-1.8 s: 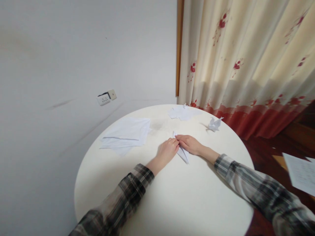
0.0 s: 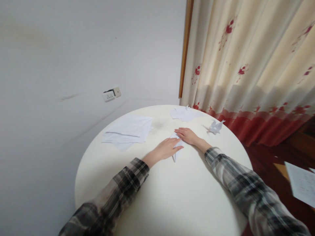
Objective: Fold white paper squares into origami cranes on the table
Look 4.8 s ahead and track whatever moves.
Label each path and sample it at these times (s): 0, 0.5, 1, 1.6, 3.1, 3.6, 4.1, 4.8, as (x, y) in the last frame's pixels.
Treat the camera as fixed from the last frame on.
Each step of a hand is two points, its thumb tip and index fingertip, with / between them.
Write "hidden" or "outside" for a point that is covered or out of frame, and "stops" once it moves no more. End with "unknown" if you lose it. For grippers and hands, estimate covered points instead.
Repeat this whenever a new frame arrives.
left hand: (182, 148)/(182, 141) (176, 146)/(172, 137) (179, 146)/(180, 147) (180, 152)/(181, 140) (173, 154)/(175, 140) unknown
right hand: (178, 134)/(174, 132) (178, 135)/(176, 130) (176, 135)/(171, 131) (172, 145)/(170, 134) unknown

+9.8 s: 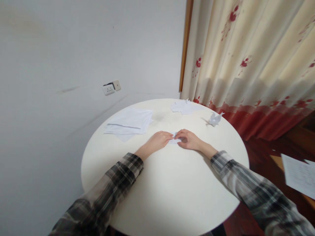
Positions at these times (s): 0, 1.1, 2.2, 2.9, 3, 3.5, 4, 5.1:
left hand: (170, 140)/(174, 140) (173, 139)/(176, 138) (174, 141)/(175, 140) (176, 144)/(177, 142) (176, 144)/(177, 143) (175, 142)/(175, 142) (174, 142)/(175, 141) (172, 137)/(172, 137)
right hand: (179, 143)/(175, 140) (179, 138)/(177, 137) (178, 137)/(177, 138) (179, 139)/(177, 134) (179, 139)/(177, 134) (180, 138)/(176, 133) (180, 139)/(177, 140) (180, 136)/(177, 136)

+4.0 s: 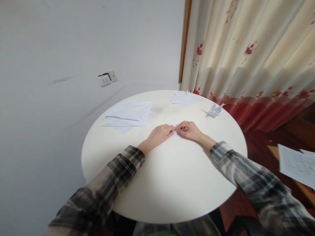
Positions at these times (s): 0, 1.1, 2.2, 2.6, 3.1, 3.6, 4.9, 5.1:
partly folded white origami paper: (176, 132) (175, 131) (175, 126) (175, 124) (182, 112) (177, 122) (178, 125) (177, 125)
left hand: (173, 133)/(174, 132) (171, 129)/(171, 129) (166, 124)/(167, 125) (164, 123)/(163, 122) (161, 122)/(160, 114) (167, 126)/(171, 119) (171, 130)/(176, 127) (170, 130)/(175, 128)
right hand: (179, 131)/(176, 132) (179, 128)/(176, 128) (186, 121)/(182, 120) (189, 119)/(184, 118) (190, 118)/(189, 115) (182, 124)/(178, 124) (183, 121)/(182, 123) (182, 128)/(181, 125)

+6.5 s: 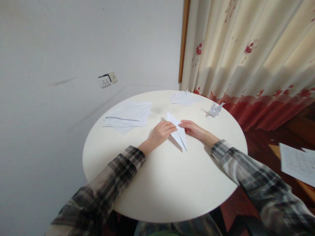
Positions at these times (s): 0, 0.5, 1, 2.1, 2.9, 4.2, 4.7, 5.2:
left hand: (171, 131)/(177, 130) (170, 131)/(177, 130) (172, 132)/(178, 131) (169, 127)/(174, 125) (173, 126)/(172, 130) (173, 127)/(175, 130) (175, 128)/(176, 128) (177, 129)/(176, 128)

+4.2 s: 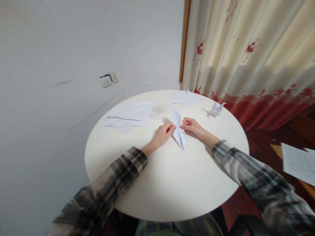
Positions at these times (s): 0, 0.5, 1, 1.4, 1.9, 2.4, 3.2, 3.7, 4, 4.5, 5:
partly folded white origami paper: (178, 128) (178, 128) (178, 129) (178, 128) (177, 127) (177, 127) (177, 128) (179, 131) (180, 132) (178, 137) (178, 136)
left hand: (174, 127)/(175, 130) (176, 128)/(176, 128) (177, 129)/(177, 128) (177, 129)/(174, 126) (176, 127)/(169, 123) (178, 127)/(177, 127) (177, 127)/(176, 123) (179, 130)/(178, 126) (176, 126)/(177, 128) (183, 131)/(184, 127) (174, 124)/(178, 125)
right hand: (180, 128)/(184, 126) (181, 128)/(184, 126) (180, 129)/(183, 127) (180, 129)/(183, 127) (178, 126)/(182, 123) (178, 127)/(181, 125) (177, 127)/(178, 124) (177, 129)/(180, 129) (177, 131)/(178, 131) (176, 137)/(172, 133) (176, 137)/(178, 136)

